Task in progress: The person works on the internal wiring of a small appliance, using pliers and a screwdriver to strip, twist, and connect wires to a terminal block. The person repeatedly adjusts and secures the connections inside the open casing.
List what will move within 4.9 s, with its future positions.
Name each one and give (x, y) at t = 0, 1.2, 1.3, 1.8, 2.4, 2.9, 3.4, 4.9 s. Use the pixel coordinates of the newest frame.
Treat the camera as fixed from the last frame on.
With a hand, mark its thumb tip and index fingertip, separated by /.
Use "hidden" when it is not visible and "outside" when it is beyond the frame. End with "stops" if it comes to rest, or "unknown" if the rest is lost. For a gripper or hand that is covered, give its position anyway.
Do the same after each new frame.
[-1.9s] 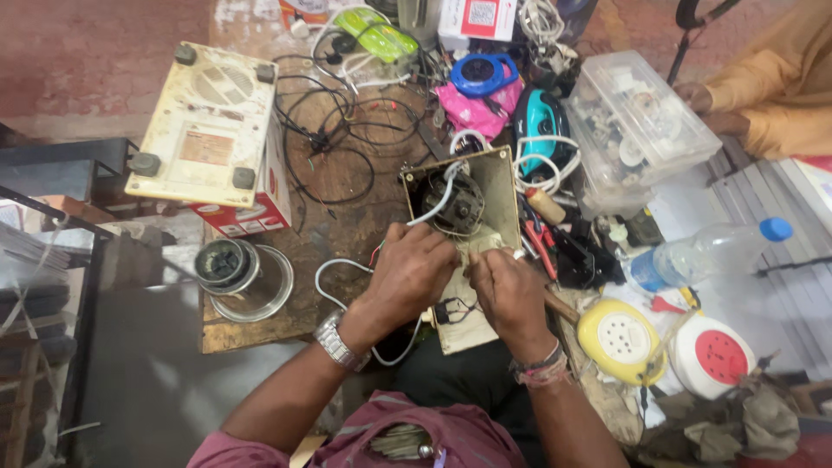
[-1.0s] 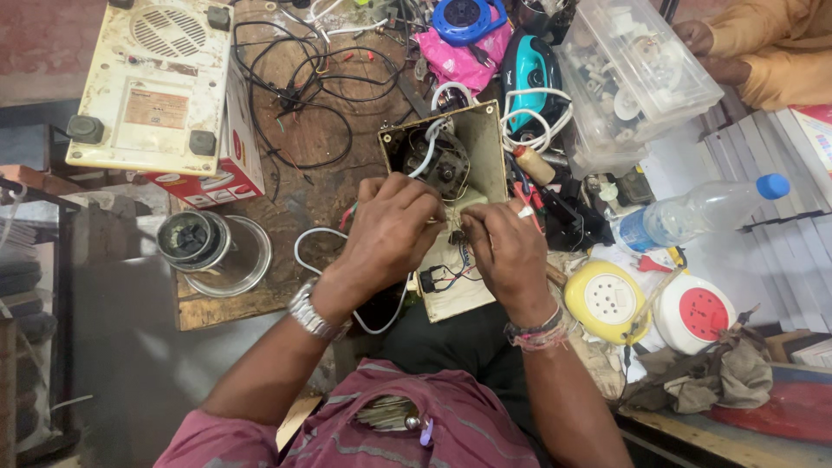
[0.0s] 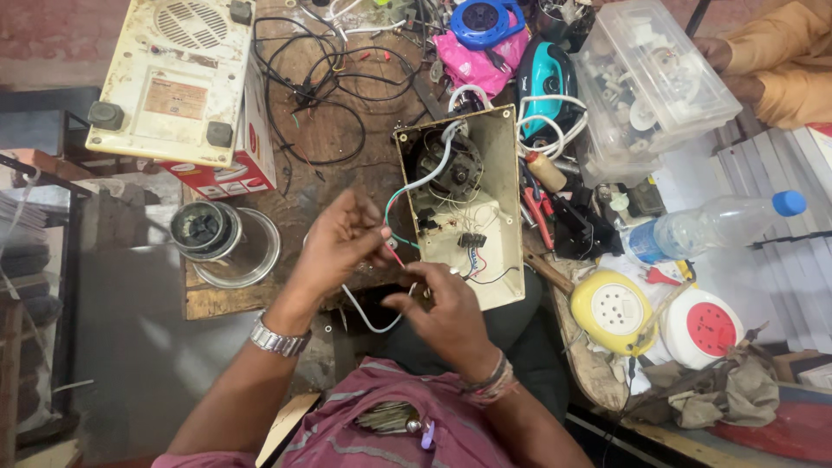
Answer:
open cream appliance casing with motor: (463, 208) (463, 208) (463, 208) (463, 208) (463, 208) (463, 208) (464, 209) (456, 160)
grey power cord with plug: (343, 283) (309, 244) (309, 245) (309, 243) (307, 243) (308, 242) (312, 241) (344, 285)
left hand: (385, 232)/(374, 219) (441, 233)/(439, 231) (441, 234)/(439, 227) (440, 242)/(434, 242) (447, 235)/(439, 234) (441, 235)/(439, 232) (455, 209)/(458, 207) (445, 122)/(447, 122)
right hand: (391, 296)/(409, 268) (461, 235)/(461, 216) (458, 235)/(463, 226) (459, 251)/(470, 230) (458, 235)/(467, 243) (463, 233)/(469, 223) (487, 205)/(484, 220) (505, 163)/(524, 141)

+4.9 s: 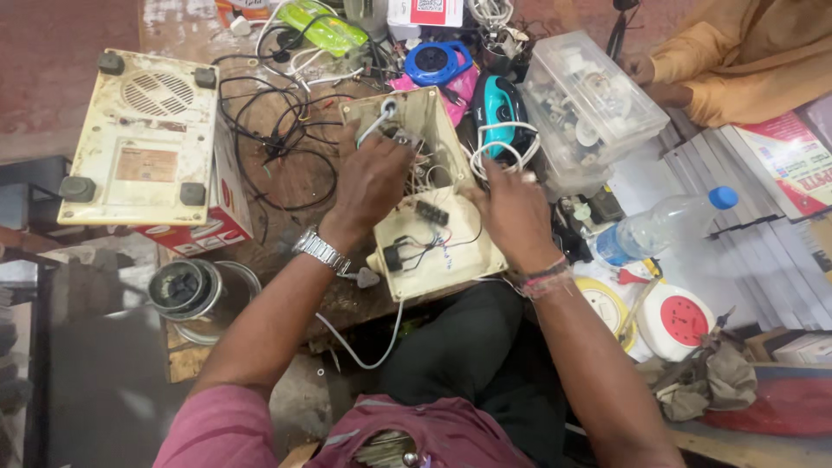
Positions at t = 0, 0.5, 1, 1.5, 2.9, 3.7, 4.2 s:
right hand: (467, 190)/(482, 168) (438, 168)/(437, 159) (434, 164)/(437, 156) (430, 166)/(434, 161) (436, 157)/(428, 149) (435, 153)/(428, 142) (425, 163)/(429, 159)

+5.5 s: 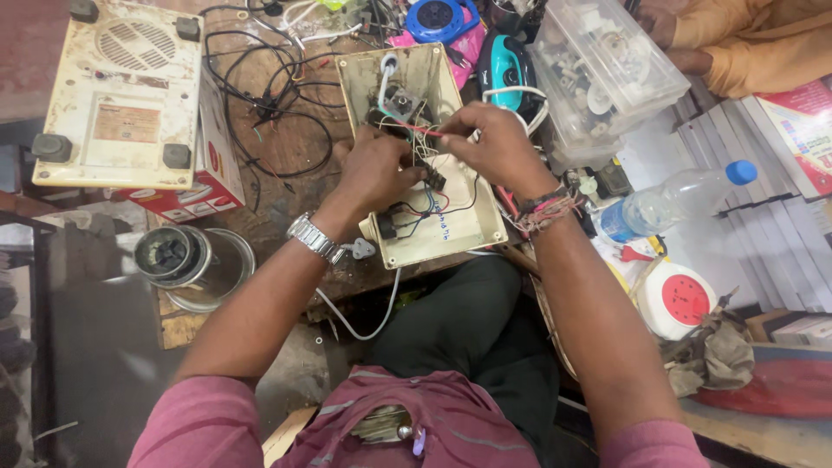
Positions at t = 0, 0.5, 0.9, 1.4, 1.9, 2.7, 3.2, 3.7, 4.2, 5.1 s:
left hand: (420, 181)/(409, 171) (416, 183)/(406, 175) (417, 182)/(406, 172) (413, 176)/(403, 167) (412, 175)/(402, 166) (413, 173)/(403, 165) (414, 172)/(401, 166) (415, 179)/(411, 166) (414, 170)/(406, 164) (410, 163)/(408, 160)
right hand: (445, 145)/(446, 133) (402, 140)/(394, 129) (423, 141)/(406, 136) (437, 156)/(418, 144) (437, 141)/(430, 132) (433, 149)/(426, 141) (431, 150)/(424, 144) (428, 154)/(422, 147) (429, 156)/(422, 148) (502, 220)/(506, 212)

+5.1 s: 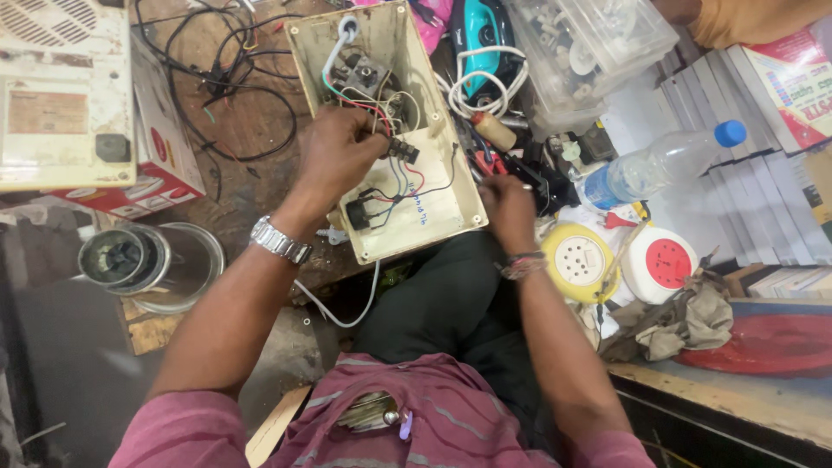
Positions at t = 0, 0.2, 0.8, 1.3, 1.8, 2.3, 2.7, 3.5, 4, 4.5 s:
open cream appliance casing with motor: (387, 134) (379, 136) (368, 141) (371, 134) stops
green-handled screwdriver: hidden hidden hidden hidden (521, 117) (426, 136) (425, 136) (401, 131) stops
black terminal block: (403, 151) (391, 153) (380, 163) (394, 152) (404, 147) stops
left hand: (380, 138)/(378, 134) (368, 139)/(364, 137) (360, 151)/(357, 139) (369, 139)/(367, 136) (377, 133)/(373, 133) (381, 130)/(376, 132) (382, 131)/(374, 134) (384, 130)/(379, 132) (381, 135)/(376, 129) (380, 137)/(374, 134)
right hand: (482, 190)/(486, 182) (462, 200)/(466, 193) (438, 183)/(442, 173) (438, 188)/(429, 177) (511, 110)/(546, 82) (427, 138)/(431, 113) (427, 140)/(431, 116) (401, 139)/(391, 105) (405, 141)/(389, 103) (403, 143)/(385, 100)

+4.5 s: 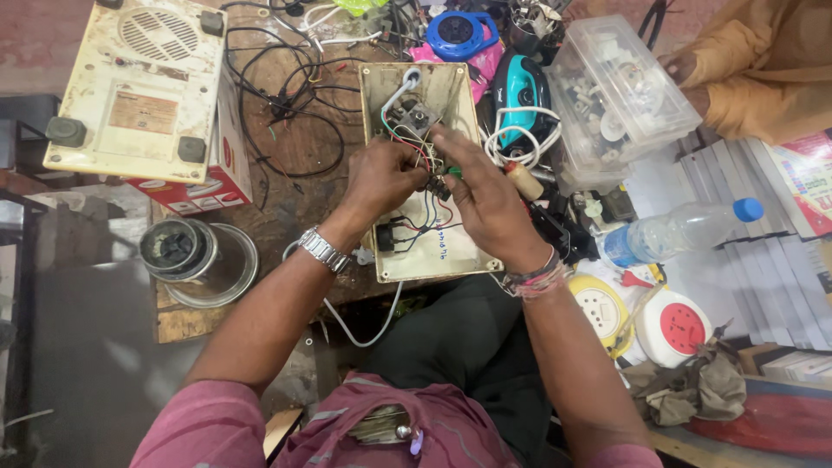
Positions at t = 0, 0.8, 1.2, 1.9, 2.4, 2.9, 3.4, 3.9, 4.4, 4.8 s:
green-handled screwdriver: (451, 172) (444, 171) hidden hidden hidden hidden hidden hidden (498, 141) (448, 141)
right hand: (447, 182)/(439, 143) (451, 183)/(430, 150) (455, 191)/(433, 151) (445, 186)/(423, 154) (448, 190)/(427, 161) (448, 193)/(421, 161) (459, 188)/(430, 157) (442, 179)/(430, 164) (472, 142)/(481, 106) (431, 166)/(437, 127)

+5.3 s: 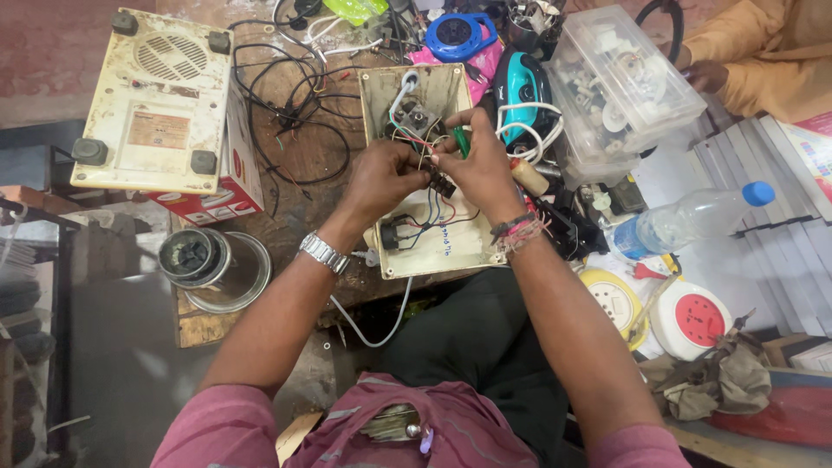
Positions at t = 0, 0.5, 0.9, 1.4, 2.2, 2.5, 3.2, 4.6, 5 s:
grey power cord with plug: (343, 309) (345, 317) (330, 299) (326, 298) (331, 295) (330, 298) stops
green-handled screwdriver: (462, 140) (463, 142) (452, 155) (472, 129) (490, 142) (485, 142) (469, 152) (476, 147) (476, 146)
left hand: (425, 177)/(416, 172) (397, 146)/(391, 139) (402, 154)/(398, 140) (389, 86)/(386, 97) (299, 106)/(298, 103) (319, 105)/(325, 99) (368, 111)/(362, 111) (415, 134)/(410, 129) (409, 122)/(405, 119)
right hand: (435, 158)/(450, 123) (441, 159)/(449, 124) (435, 174)/(433, 140) (447, 135)/(446, 119) (463, 148)/(462, 138) (461, 150)/(460, 143) (450, 156)/(452, 149) (456, 152)/(456, 148) (455, 152)/(456, 147)

